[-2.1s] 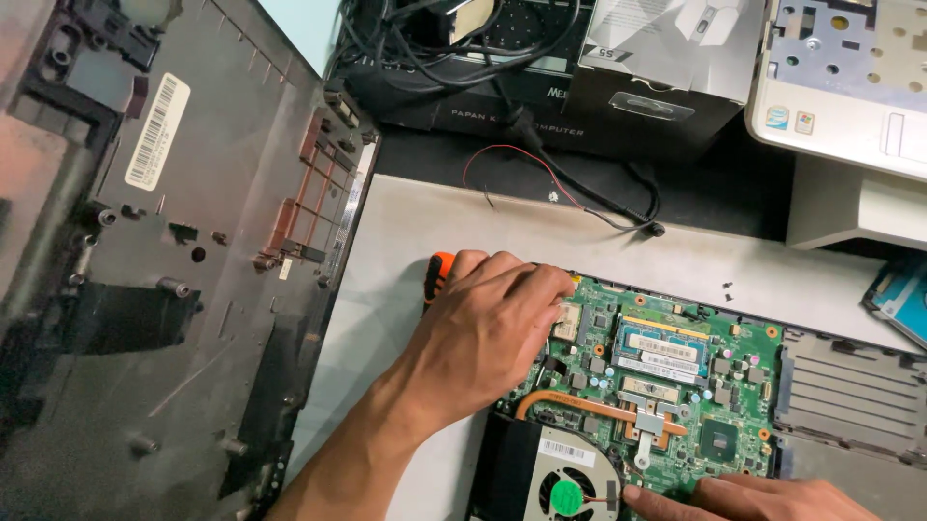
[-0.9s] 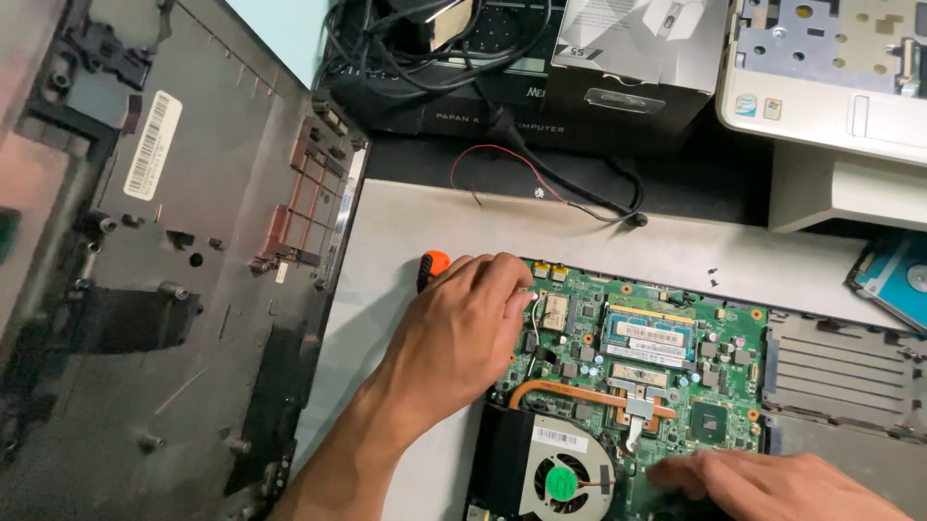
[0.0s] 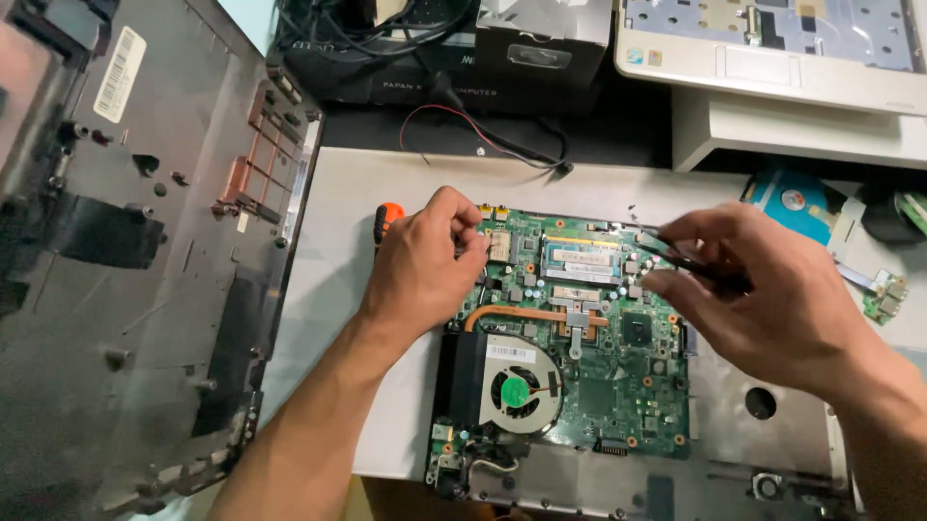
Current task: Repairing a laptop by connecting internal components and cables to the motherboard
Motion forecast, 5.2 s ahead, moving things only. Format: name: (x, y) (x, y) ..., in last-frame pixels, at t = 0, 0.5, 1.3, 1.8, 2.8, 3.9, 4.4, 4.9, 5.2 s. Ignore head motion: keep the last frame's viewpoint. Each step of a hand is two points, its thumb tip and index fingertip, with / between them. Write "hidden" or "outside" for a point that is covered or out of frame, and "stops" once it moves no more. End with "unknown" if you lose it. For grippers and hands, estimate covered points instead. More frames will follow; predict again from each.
black curved-tip tweezers: (687, 262) (550, 222) (530, 227) (543, 225) (528, 217) (534, 225) (531, 225) (535, 215) (527, 239)
thin white antenna wire: (482, 269) (485, 241) (482, 264) (480, 270) (475, 238) (482, 269) (479, 269) hidden hidden
left hand: (473, 241)/(471, 226) (476, 249)/(475, 228) (470, 234)/(470, 227) (464, 231)/(464, 229) (462, 240)/(465, 229) (465, 238)/(466, 245) stops
right hand: (666, 277)/(677, 241) (538, 230)/(530, 216) (527, 232)/(520, 223) (512, 235)/(506, 223) (526, 226)/(519, 210) (510, 233)/(506, 224) (514, 232)/(506, 220) (522, 236)/(520, 216) (539, 247)/(491, 239)

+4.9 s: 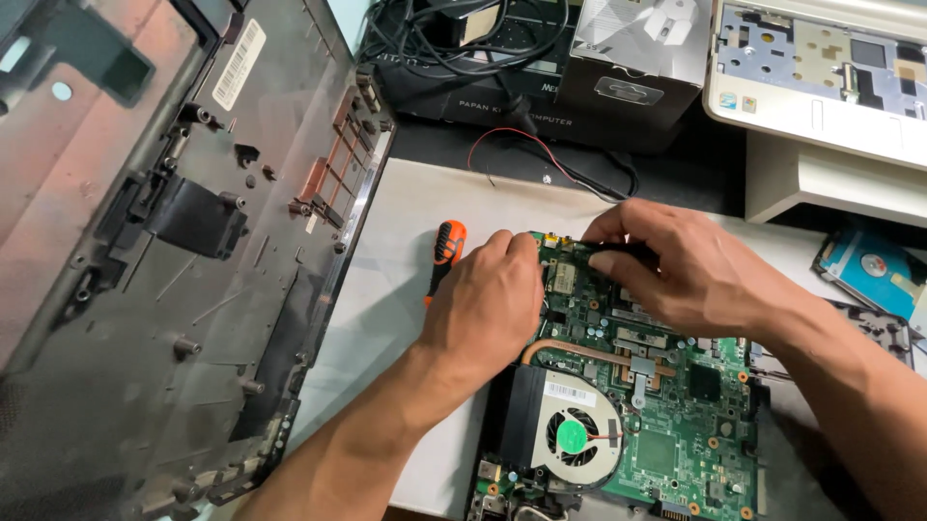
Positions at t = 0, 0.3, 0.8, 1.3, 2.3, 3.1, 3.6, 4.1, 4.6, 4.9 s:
black curved-tip tweezers: (611, 247) (601, 272) (596, 274) (586, 297) (599, 287) hidden hidden hidden hidden hidden
thin white antenna wire: hidden hidden hidden hidden (539, 297) (541, 269) (534, 271) (543, 266) (548, 268) (546, 273)
left hand: (529, 264)/(525, 271) (524, 270)/(527, 276) (527, 270)/(530, 275) (526, 266)/(526, 274) (517, 254)/(508, 264) (513, 286)/(502, 300) (519, 339)/(502, 345) (534, 308)/(505, 319) (525, 282)/(529, 288) (525, 281)/(521, 291)
right hand: (596, 269)/(592, 247) (612, 281)/(561, 268) (605, 284)/(556, 268) (595, 294)/(553, 265) (602, 262)/(573, 266) (575, 270)/(563, 268) (572, 268)/(555, 265) (582, 273)/(564, 272) (583, 275)/(559, 272) (595, 267)/(581, 253)

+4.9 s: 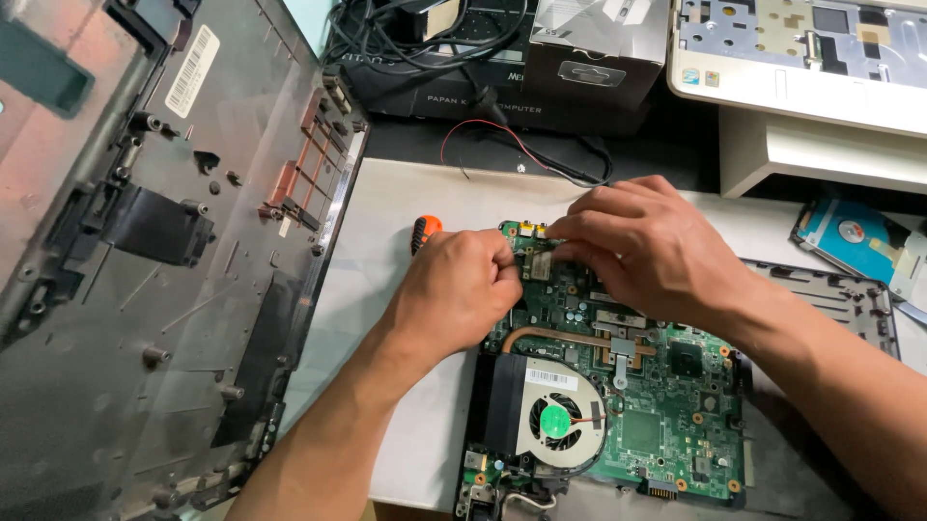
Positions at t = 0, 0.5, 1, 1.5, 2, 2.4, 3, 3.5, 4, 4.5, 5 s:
right hand: (564, 251)/(550, 238) (559, 250)/(543, 243) (562, 255)/(543, 253) (561, 260)/(541, 254) (556, 259)/(543, 255) (560, 257)/(545, 245) (571, 288)/(534, 266) (559, 307)/(537, 277) (585, 297)/(549, 268) stops

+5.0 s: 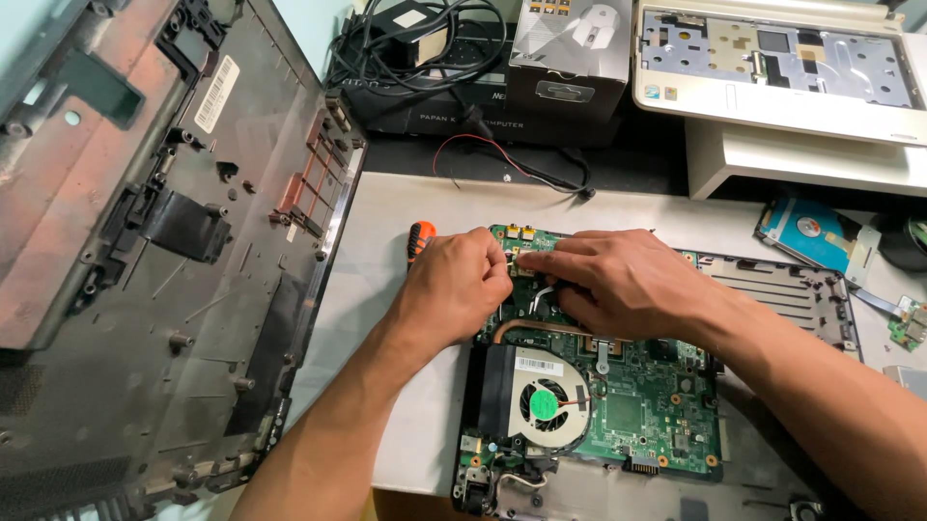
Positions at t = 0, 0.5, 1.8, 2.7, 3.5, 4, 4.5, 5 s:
black curved-tip tweezers: (550, 291) (549, 290) (706, 336) (712, 332) (527, 340) (520, 310) (513, 282) (507, 256)
thin white antenna wire: (511, 263) (510, 263) (497, 269) (495, 267) (496, 258) (492, 262) (487, 266) (482, 270)
left hand: (496, 268)/(493, 276) (496, 269)/(491, 279) (482, 270)/(477, 286) (490, 278)/(475, 283) (496, 261)/(469, 274) (459, 267)/(462, 281) (475, 270)/(457, 288) (484, 286)/(460, 283)
right hand: (564, 287)/(530, 267) (563, 287)/(524, 265) (702, 335)/(661, 289) (711, 329)/(683, 288) (552, 332)/(498, 312) (523, 295)/(478, 266) (531, 269)/(491, 268) (524, 257)/(504, 263)

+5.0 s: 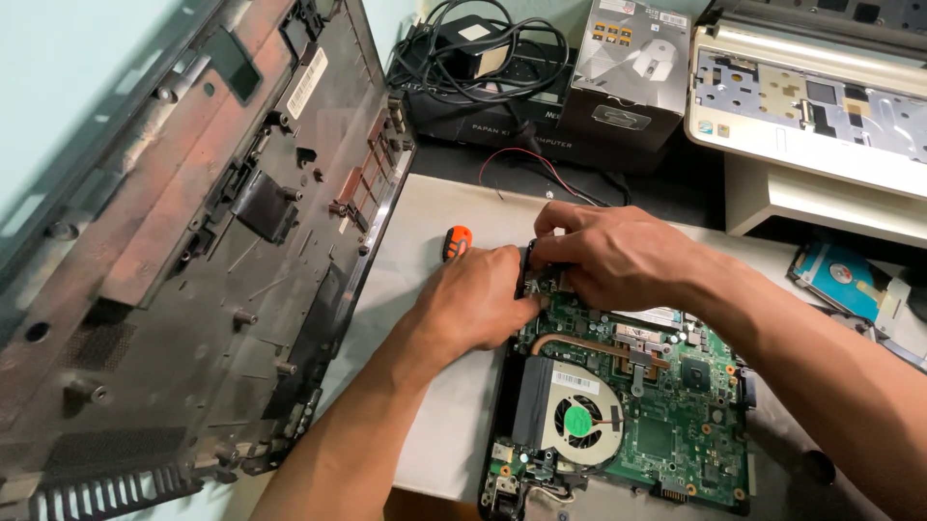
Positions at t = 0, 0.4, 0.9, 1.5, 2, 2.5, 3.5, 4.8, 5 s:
black curved-tip tweezers: (553, 271) (548, 272) (590, 252) (587, 266) (559, 278) (552, 275) (552, 268) (567, 269) (574, 292)
left hand: (533, 298)/(505, 293) (533, 298)/(507, 291) (531, 286)/(524, 287) (530, 289)/(538, 277) (530, 286)/(534, 285) (526, 285)/(529, 284) (513, 281)/(538, 297) (522, 284)/(542, 290) (524, 283)/(531, 271)
right hand: (571, 273)/(550, 277) (566, 259)/(522, 275) (611, 255)/(579, 251) (591, 278)/(584, 271) (581, 285)/(560, 265) (570, 291)/(568, 265) (562, 279)/(576, 267) (575, 279)/(566, 275) (579, 295)/(567, 291)

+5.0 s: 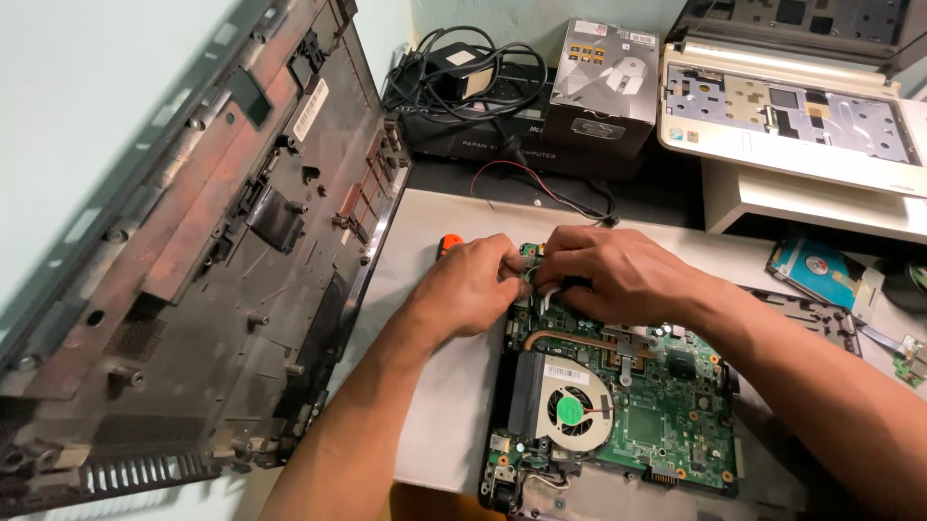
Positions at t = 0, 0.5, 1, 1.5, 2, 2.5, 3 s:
black curved-tip tweezers: (558, 289) (555, 334) (611, 362) outside outside outside outside
thin white antenna wire: (529, 278) (530, 277) (529, 278) (538, 297) stops
left hand: (512, 283)/(518, 273) (511, 287)/(515, 278) (528, 310)/(517, 277) (548, 327)/(545, 299) outside outside (604, 500)/(621, 485)
right hand: (563, 292)/(552, 289) (570, 327)/(540, 325) (612, 363)/(580, 354) outside/(732, 473) outside outside outside

